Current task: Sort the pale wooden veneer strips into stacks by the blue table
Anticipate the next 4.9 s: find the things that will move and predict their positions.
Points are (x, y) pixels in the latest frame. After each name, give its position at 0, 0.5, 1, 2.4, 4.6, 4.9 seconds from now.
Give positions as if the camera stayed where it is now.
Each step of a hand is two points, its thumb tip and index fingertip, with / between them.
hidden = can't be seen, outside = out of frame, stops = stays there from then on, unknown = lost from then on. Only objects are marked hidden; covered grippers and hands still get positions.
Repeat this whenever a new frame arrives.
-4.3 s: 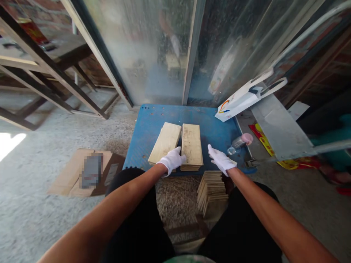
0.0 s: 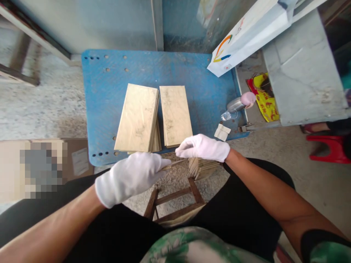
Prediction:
pale wooden veneer strip: (174, 164) (181, 158) hidden (191, 155) hidden hidden
pale wooden veneer strip: (175, 115) (175, 115) (175, 115) (177, 118) hidden (175, 163)
left hand: (167, 173)/(169, 170) (182, 169)/(177, 173) (185, 157)/(179, 159) (189, 111)/(163, 95) unknown
right hand: (179, 157)/(177, 154) (210, 110)/(208, 117) (214, 106)/(210, 116) (201, 120)/(200, 128) unknown

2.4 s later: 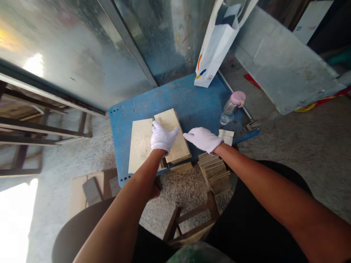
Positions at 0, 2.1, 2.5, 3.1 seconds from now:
pale wooden veneer strip: (173, 137) hidden (180, 177) (184, 167)

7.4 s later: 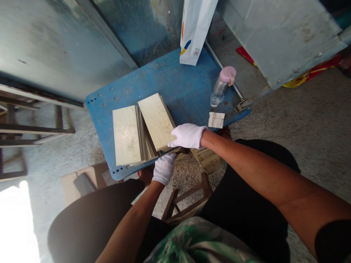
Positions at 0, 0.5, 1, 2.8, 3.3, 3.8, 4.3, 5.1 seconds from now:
pale wooden veneer strip: (157, 121) (157, 121) (156, 120) (146, 147) (147, 171) hidden hidden hidden
right hand: (168, 146)/(177, 140) (175, 134)/(181, 135) (172, 137)/(178, 137) (165, 156)/(177, 162) (181, 176)/(190, 168) (173, 144)/(182, 143) (171, 144)/(180, 141) (173, 134)/(181, 136)

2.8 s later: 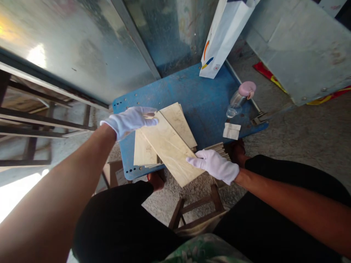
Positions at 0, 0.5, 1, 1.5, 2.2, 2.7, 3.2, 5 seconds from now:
pale wooden veneer strip: (172, 148) (177, 171) hidden hidden hidden hidden hidden hidden
pale wooden veneer strip: (180, 124) (180, 124) (180, 124) (180, 124) (180, 124) (178, 127) (177, 126) (188, 173)
left hand: (158, 121)/(155, 112) (157, 161)/(155, 156) unknown
right hand: (187, 160)/(196, 167) (198, 182)/(207, 175) (194, 149)/(201, 150) (192, 149)/(199, 148) (193, 139)/(200, 142) (191, 140)/(197, 145) (183, 139)/(193, 145) (189, 158)/(197, 155)

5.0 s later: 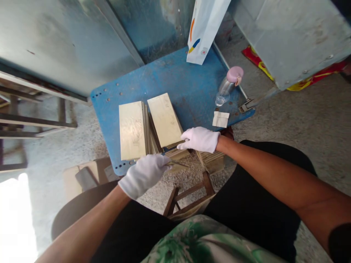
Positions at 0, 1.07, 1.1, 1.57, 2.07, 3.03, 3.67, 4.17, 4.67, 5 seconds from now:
pale wooden veneer strip: (175, 163) (176, 152) (176, 152) hidden hidden hidden hidden hidden hidden hidden
pale wooden veneer strip: (165, 119) (165, 119) (165, 119) (165, 119) (163, 120) hidden (158, 157) (176, 166) (180, 158) (178, 154)
left hand: (168, 166)/(169, 168) (184, 156)/(185, 156) (185, 156)/(186, 154) (168, 142)/(161, 133) (164, 137)/(157, 130) (163, 134)/(160, 127) (135, 148)/(134, 146) (174, 168)/(174, 167) (180, 162)/(179, 162) (181, 160)/(179, 161)
right hand: (177, 148)/(186, 145) (176, 131)/(183, 132) (176, 130)/(182, 131) (177, 126)/(182, 130) (173, 131)/(181, 132) unknown

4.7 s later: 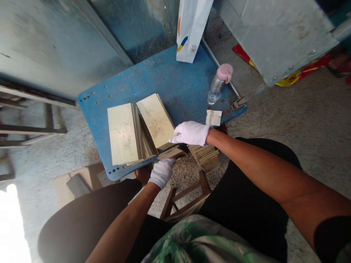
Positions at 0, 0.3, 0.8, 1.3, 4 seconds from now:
pale wooden veneer strip: (156, 120) (156, 120) (156, 120) (155, 120) (172, 171)
left hand: (174, 163)/(174, 164) (175, 161)/(174, 162) (157, 146)/(153, 138) (158, 139)/(153, 133) (174, 173)/(169, 176)
right hand: (169, 142)/(180, 142) (168, 141)/(179, 141) (170, 133)/(178, 135) (171, 134)/(178, 136) (173, 144)/(181, 144)

